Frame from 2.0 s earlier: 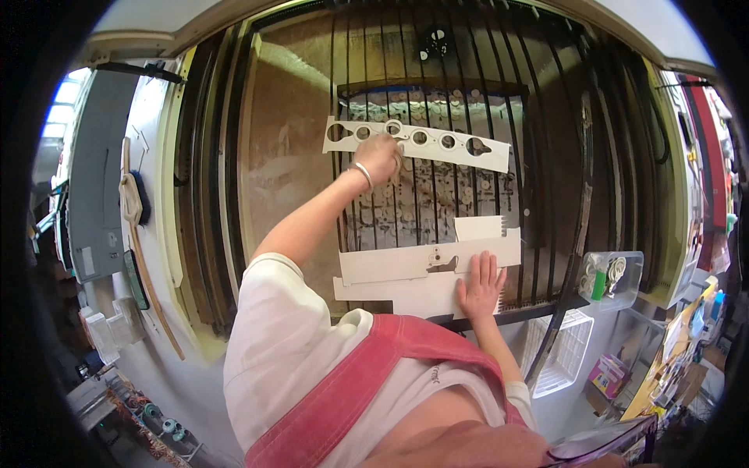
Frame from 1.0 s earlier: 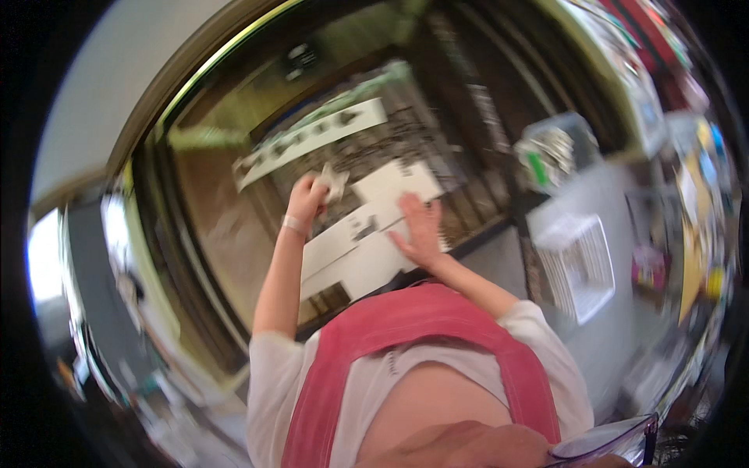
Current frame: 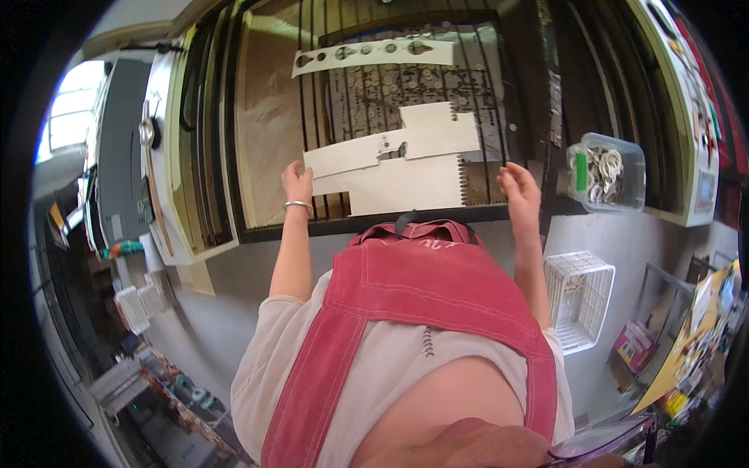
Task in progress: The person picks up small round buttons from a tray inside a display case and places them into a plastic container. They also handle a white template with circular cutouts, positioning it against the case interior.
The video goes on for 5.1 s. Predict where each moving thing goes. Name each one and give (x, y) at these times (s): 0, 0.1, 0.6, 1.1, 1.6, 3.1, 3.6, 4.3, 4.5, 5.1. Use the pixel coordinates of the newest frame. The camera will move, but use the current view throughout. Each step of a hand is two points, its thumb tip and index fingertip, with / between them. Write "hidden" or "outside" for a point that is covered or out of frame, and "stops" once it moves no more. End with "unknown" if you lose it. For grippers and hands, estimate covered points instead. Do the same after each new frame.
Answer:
long white strip with a notch: (392, 145) (392, 145) (392, 145) (392, 145) (387, 151) outside outside stops
left hand: (310, 169)/(300, 163) (301, 173)/(291, 167) (316, 182)/(314, 177) (311, 184)/(314, 182) (317, 173)/(312, 166) (304, 19)/(301, 13) (309, 2)/outside outside outside (289, 36)/(275, 33)
right hand: (509, 175)/(509, 166) (488, 166)/(492, 156) (482, 167)/(491, 161) (474, 185)/(483, 178) (481, 157)/(492, 150) outside outside outside outside outside

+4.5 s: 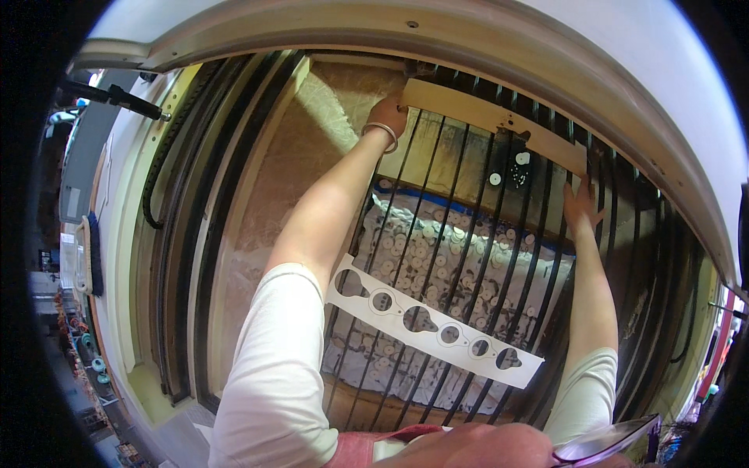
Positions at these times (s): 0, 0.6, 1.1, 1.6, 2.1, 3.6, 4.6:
white strip with circular cutouts: (434, 330) (434, 330) (434, 330) (434, 330) (434, 330) (434, 330) (433, 315)
left hand: (404, 107)/(403, 95) (344, 184)/(326, 155) (291, 337)/(294, 318) (318, 397)/(319, 377) (377, 425)/(379, 407) (340, 430)/(337, 417) (291, 438)/(287, 426)
right hand: (566, 185)/(587, 174) (596, 294)/(623, 273) outside outside outside (663, 460)/(667, 455) (500, 356)/(519, 325)

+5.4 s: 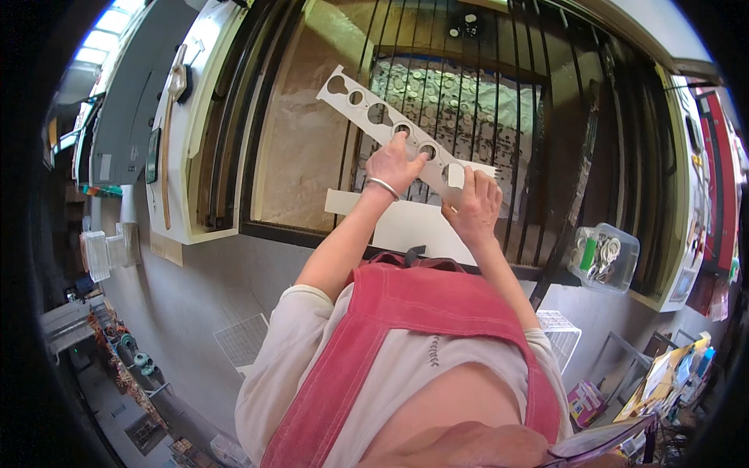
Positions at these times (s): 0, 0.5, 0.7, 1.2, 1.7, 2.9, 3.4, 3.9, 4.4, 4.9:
white strip with circular cutouts: (394, 130) (388, 145) (393, 142) (395, 169) (395, 175) (422, 189) stops
bunch of white cut rings: hidden hidden (403, 156) (359, 127) (358, 139) (342, 150) (423, 183) (455, 212) (470, 237) (468, 250)
left hand: (423, 156)/(404, 139) (417, 168)/(404, 159) (410, 164)/(400, 163) (361, 133)/(360, 130) (364, 148)/(361, 147) (330, 148)/(344, 141) (418, 184)/(426, 179) (309, 134)/(311, 130) (374, 122)/(380, 114) (432, 123)/(445, 114)
right hand: (451, 202)/(469, 167) (445, 222)/(465, 190) (441, 223)/(461, 194) (448, 240)/(466, 211) (448, 249)/(464, 222) (472, 248)/(487, 220) (435, 191)/(433, 172) (457, 205)/(456, 205) (476, 236)/(475, 235) (477, 246)/(479, 248)

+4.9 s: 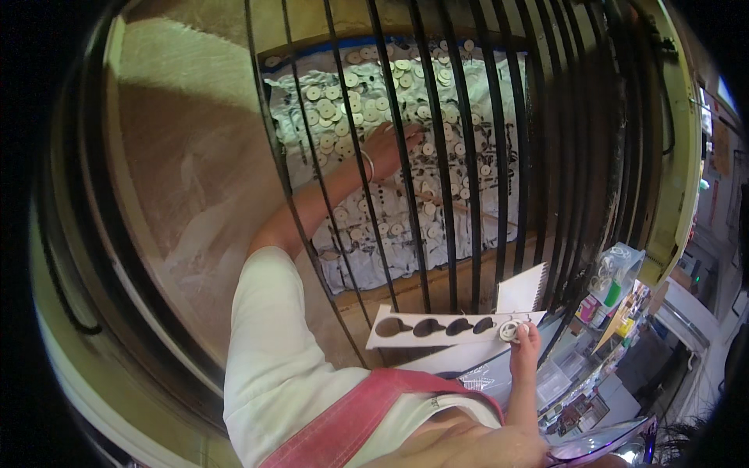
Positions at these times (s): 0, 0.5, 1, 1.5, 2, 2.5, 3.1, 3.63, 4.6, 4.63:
white strip with circular cutouts: (451, 329) (451, 329) (451, 329) (451, 329) (451, 329) (451, 329) (451, 329) (459, 303) (524, 363) (528, 368)
bunch of white cut rings: (511, 331) (515, 337) (513, 333) (510, 321) (501, 352) (521, 366) (491, 375) (411, 380) (424, 392) (431, 393)
single white ring: hidden hidden hidden (257, 219) (493, 364) hidden hidden hidden hidden hidden
left hand: (400, 156)/(416, 136) (430, 134)/(445, 119) (386, 136)/(390, 128) (251, 222)/(247, 214) (491, 359)/(493, 352) (520, 361)/(517, 355) (495, 374)/(493, 366) (411, 380)/(414, 370) (424, 394)/(427, 383) (431, 396)/(435, 385)
right hand: (521, 327)/(520, 323) (523, 333)/(523, 329) (522, 328)/(521, 322) (516, 319)/(512, 314) (516, 350)/(509, 344) (534, 367)/(528, 359) (520, 365)/(523, 354) (508, 310)/(533, 285) (527, 366)/(526, 363) (525, 372)/(523, 369)

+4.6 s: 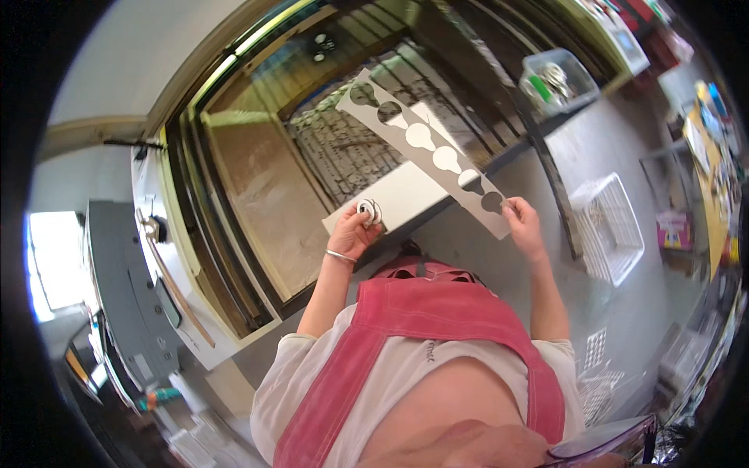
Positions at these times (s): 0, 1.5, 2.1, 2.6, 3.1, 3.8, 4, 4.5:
white strip with circular cutouts: (426, 147) (577, 446) hidden hidden hidden hidden hidden hidden
bunch of white cut rings: (369, 212) (509, 274) (443, 262) (383, 207) (408, 176) (426, 141) (435, 144) (418, 134)
left hand: (366, 211)/(367, 201) (510, 274)/(516, 270) (443, 260)/(445, 256) (381, 206)/(382, 201) (405, 177)/(404, 169) (300, 152)/(298, 146) (313, 132)/(310, 125) (318, 121)/(316, 117)
right hand: (505, 206)/(503, 205) (549, 395)/(547, 390) (510, 325)/(514, 320) (507, 256)/(510, 248) (416, 177)/(409, 175) (427, 136)/(426, 138) (436, 136)/(436, 139) (419, 126)/(422, 130)

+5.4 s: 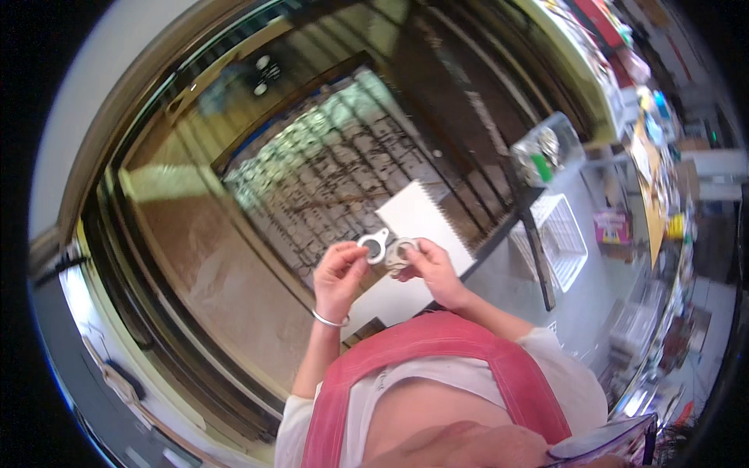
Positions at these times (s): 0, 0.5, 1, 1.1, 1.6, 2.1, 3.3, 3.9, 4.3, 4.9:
L-shaped white board with serrated edge: (415, 284) (415, 284) (415, 284) (415, 284) (407, 262) (406, 262) (369, 240) (336, 253) (340, 228) (318, 236)
bunch of white cut rings: (401, 254) (533, 212) hidden hidden hidden hidden hidden hidden hidden hidden
left hand: (359, 259)/(361, 250) (449, 273)/(449, 255) (396, 308)/(388, 296) (377, 316)/(369, 306) (331, 336)/(307, 333) (324, 323)/(310, 316) (272, 340)/(266, 329) (340, 283)/(349, 281) (366, 333)/(365, 327) (283, 372)/(283, 359)
right hand: (411, 249)/(400, 251) (536, 208)/(526, 203) (499, 226)/(490, 221) (479, 247)/(474, 236) (442, 260)/(440, 234) (442, 234)/(453, 212) (479, 227)/(452, 221) (424, 288)/(415, 285) (434, 277)/(423, 268) (440, 245)/(433, 236)

